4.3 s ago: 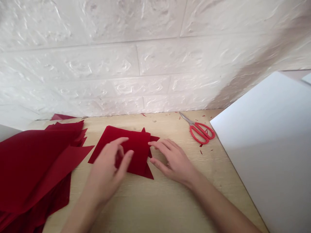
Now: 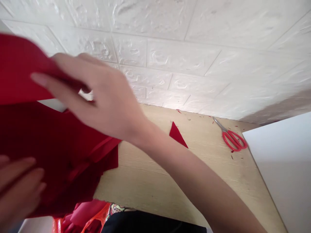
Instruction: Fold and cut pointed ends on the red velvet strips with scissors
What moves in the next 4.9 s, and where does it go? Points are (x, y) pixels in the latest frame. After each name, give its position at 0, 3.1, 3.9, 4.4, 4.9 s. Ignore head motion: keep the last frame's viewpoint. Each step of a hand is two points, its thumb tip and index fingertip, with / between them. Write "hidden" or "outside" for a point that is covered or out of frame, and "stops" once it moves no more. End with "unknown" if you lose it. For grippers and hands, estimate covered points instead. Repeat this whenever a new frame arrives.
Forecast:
long red velvet strip with straight ends: (27, 71) (184, 164) (170, 168) (177, 166) (184, 157)
right hand: (51, 77)/(48, 85) (192, 214)/(191, 205) unknown

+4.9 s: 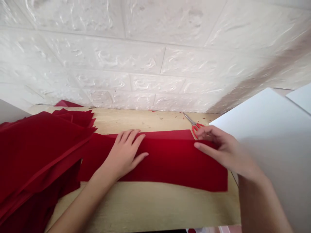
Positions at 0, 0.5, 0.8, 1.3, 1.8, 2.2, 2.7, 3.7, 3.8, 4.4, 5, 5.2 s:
long red velvet strip with straight ends: (151, 159) (145, 149) (149, 152) (149, 151) (148, 152) (148, 151) (148, 151) (141, 151) stops
left hand: (146, 150)/(144, 137) (141, 139)/(142, 132) (142, 142)/(144, 134) (139, 140)/(143, 134) (139, 138)/(142, 136) (139, 138)/(142, 136) (139, 138)/(142, 136) (131, 157)/(127, 138) (120, 155)/(117, 137) (112, 148)/(101, 134) (112, 148)/(99, 134) unknown
right hand: (194, 141)/(196, 138) (200, 132)/(199, 132) (192, 140)/(190, 137) (193, 140)/(191, 138) (193, 140)/(191, 136) (192, 139)/(189, 139) (183, 138)/(181, 134) (167, 142)/(169, 126) (167, 142)/(169, 126) (168, 140)/(170, 126) (179, 137)/(178, 126) (180, 137)/(178, 126)

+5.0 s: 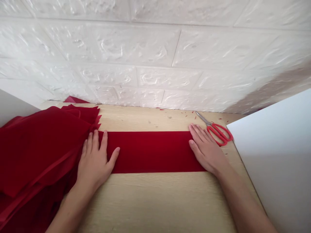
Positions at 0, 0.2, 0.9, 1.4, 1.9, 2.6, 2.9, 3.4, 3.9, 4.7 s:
long red velvet strip with straight ends: (148, 152) (147, 153) (142, 153) (148, 146) (152, 145) (144, 145) (145, 144) (145, 145) (147, 145) (149, 146)
right hand: (189, 139)/(187, 126) (189, 140)/(187, 127) (188, 140)/(186, 126) (245, 136)/(207, 122) (222, 133)/(207, 137) (224, 130)/(209, 137) (222, 130)/(209, 138) (221, 130)/(208, 137) (196, 142)/(196, 130) (186, 148)/(194, 134)

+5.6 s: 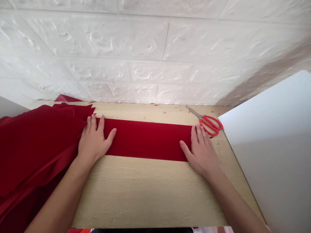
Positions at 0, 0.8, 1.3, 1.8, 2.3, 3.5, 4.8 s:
long red velvet strip with straight ends: (146, 140) (147, 141) (143, 139) (143, 135) (145, 135) (147, 134) (149, 133)
left hand: (114, 128)/(101, 116) (116, 133)/(113, 117) (129, 153)/(128, 156) (119, 152)/(121, 143) (88, 142)/(106, 136) (100, 118)/(98, 120) (99, 118)/(95, 123)
right hand: (182, 140)/(193, 126) (187, 140)/(194, 125) (167, 160)/(167, 151) (175, 147)/(170, 147) (197, 153)/(192, 153) (197, 132)/(196, 133) (198, 130)/(198, 131)

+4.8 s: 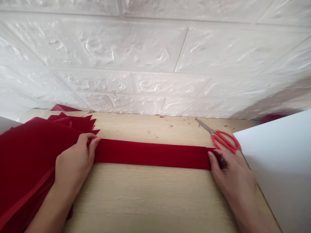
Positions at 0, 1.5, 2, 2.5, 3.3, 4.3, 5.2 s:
left hand: (96, 136)/(92, 139) (103, 137)/(96, 140) (101, 134)/(97, 136) (98, 136)/(96, 138) (98, 139)/(97, 139) (98, 136)/(95, 138) (192, 151)/(184, 147)
right hand: (211, 152)/(210, 151) (215, 154)/(214, 152) (216, 154)/(213, 150) (220, 156)/(215, 153) (95, 144)/(112, 125) (194, 148)/(193, 133) (193, 150)/(195, 134)

